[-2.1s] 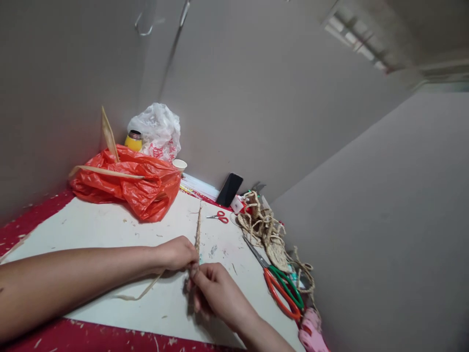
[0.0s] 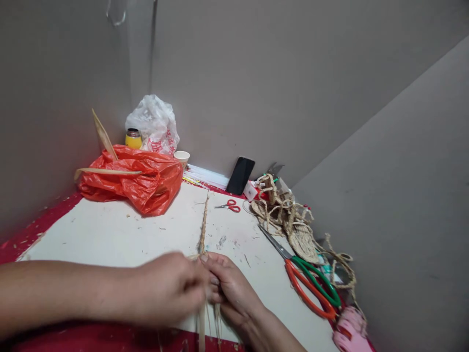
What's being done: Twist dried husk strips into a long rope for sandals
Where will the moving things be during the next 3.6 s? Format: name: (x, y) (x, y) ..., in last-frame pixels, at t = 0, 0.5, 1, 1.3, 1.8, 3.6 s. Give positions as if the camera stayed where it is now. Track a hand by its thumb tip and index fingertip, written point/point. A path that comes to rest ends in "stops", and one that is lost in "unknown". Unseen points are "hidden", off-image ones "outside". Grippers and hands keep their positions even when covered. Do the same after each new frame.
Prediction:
long dried husk strip: (108, 172) (108, 172) (108, 172) (108, 172) (108, 172) (133, 252)
left hand: (192, 293)/(182, 306) (199, 256)/(201, 268) (206, 257)/(194, 266) (205, 257)/(195, 267) (206, 263)/(200, 267) (169, 220)/(166, 213)
right hand: (201, 255)/(202, 269) (202, 255)/(203, 270) (206, 260)/(210, 278) (195, 269)/(197, 291) (209, 254)/(210, 267) unknown

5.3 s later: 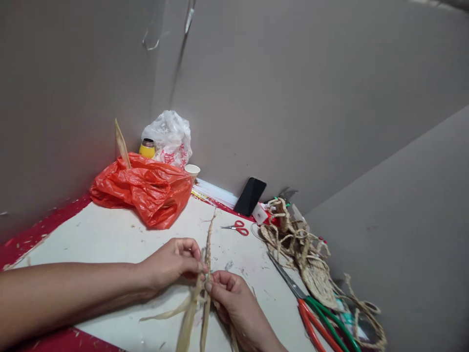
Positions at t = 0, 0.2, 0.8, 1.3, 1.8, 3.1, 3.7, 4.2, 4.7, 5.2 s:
long dried husk strip: (191, 311) (186, 280) (69, 187) (72, 222) stops
left hand: (205, 269)/(199, 262) (201, 231)/(194, 230) (112, 183)/(101, 186) (208, 293)/(199, 287) (202, 287)/(204, 276) (205, 281)/(209, 277) stops
right hand: (202, 280)/(213, 291) (202, 281)/(212, 291) (203, 283)/(212, 294) (207, 279)/(215, 289) (208, 277)/(214, 287) (207, 279)/(211, 287) (205, 279)/(211, 295) (205, 276)/(202, 298) (206, 280)/(214, 299) (209, 288)/(216, 299)

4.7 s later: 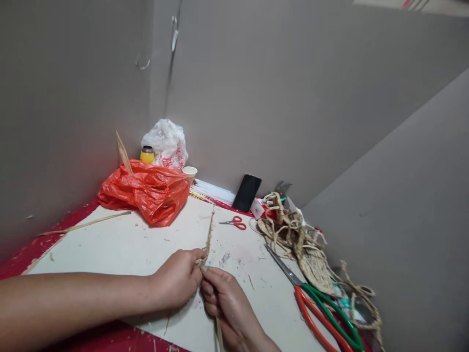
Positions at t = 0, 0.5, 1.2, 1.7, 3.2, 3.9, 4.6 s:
braided husk rope: (207, 252) (208, 257) (206, 260) (209, 257) (201, 255) (200, 257) (201, 261)

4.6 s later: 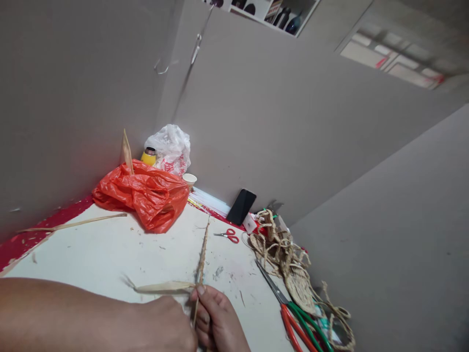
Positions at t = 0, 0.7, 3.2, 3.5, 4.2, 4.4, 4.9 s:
long dried husk strip: (72, 224) (72, 224) (89, 221) (129, 261) (161, 301) (152, 322) (152, 299)
left hand: outside (200, 285)/(198, 299) (121, 217)/(114, 217) (152, 234)/(150, 229) (204, 300)/(193, 309) (196, 293)/(195, 302) (203, 292)/(205, 289)

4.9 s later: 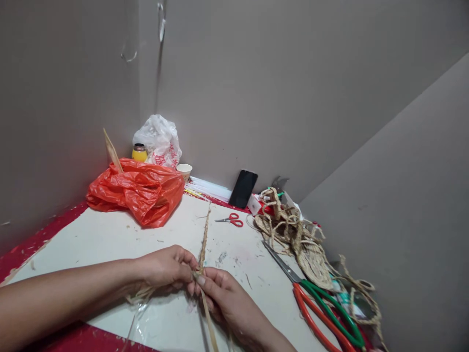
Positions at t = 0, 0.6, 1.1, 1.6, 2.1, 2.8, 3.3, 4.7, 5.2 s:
braided husk rope: (202, 259) (200, 260) (199, 258) (202, 258) (203, 261) (200, 263) (200, 261) (192, 268) (191, 266)
left hand: (197, 282)/(200, 279) (200, 271)/(196, 278) (200, 270)/(199, 273) (204, 277)/(198, 276) (200, 275)/(197, 280) (187, 307)/(189, 309) (200, 278)/(201, 279) (192, 286)/(185, 296) (188, 285)/(182, 288)
right hand: (196, 272)/(192, 292) (201, 275)/(194, 294) (202, 272)/(201, 291) (201, 270)/(203, 290) (200, 273)/(209, 291) (196, 275)/(201, 295) (197, 274)/(204, 290) (196, 290)/(198, 312) (185, 300)/(183, 306)

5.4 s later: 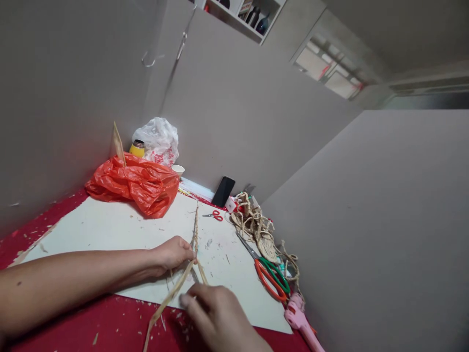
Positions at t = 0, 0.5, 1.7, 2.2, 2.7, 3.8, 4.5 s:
braided husk rope: (195, 248) (197, 245) (199, 243) (203, 245) (200, 246) (202, 248) (204, 244)
left hand: (199, 257)/(193, 263) (206, 257)/(193, 266) (188, 280)/(188, 279) (202, 250)/(199, 255) (199, 260)/(198, 271) (204, 259)/(199, 267) (210, 258)/(201, 269)
right hand: (192, 285)/(194, 302) (194, 249)/(197, 270) (199, 250)/(201, 266) (203, 251)/(201, 264) (197, 259)/(198, 274) (189, 264)/(187, 290) (201, 253)/(197, 272)

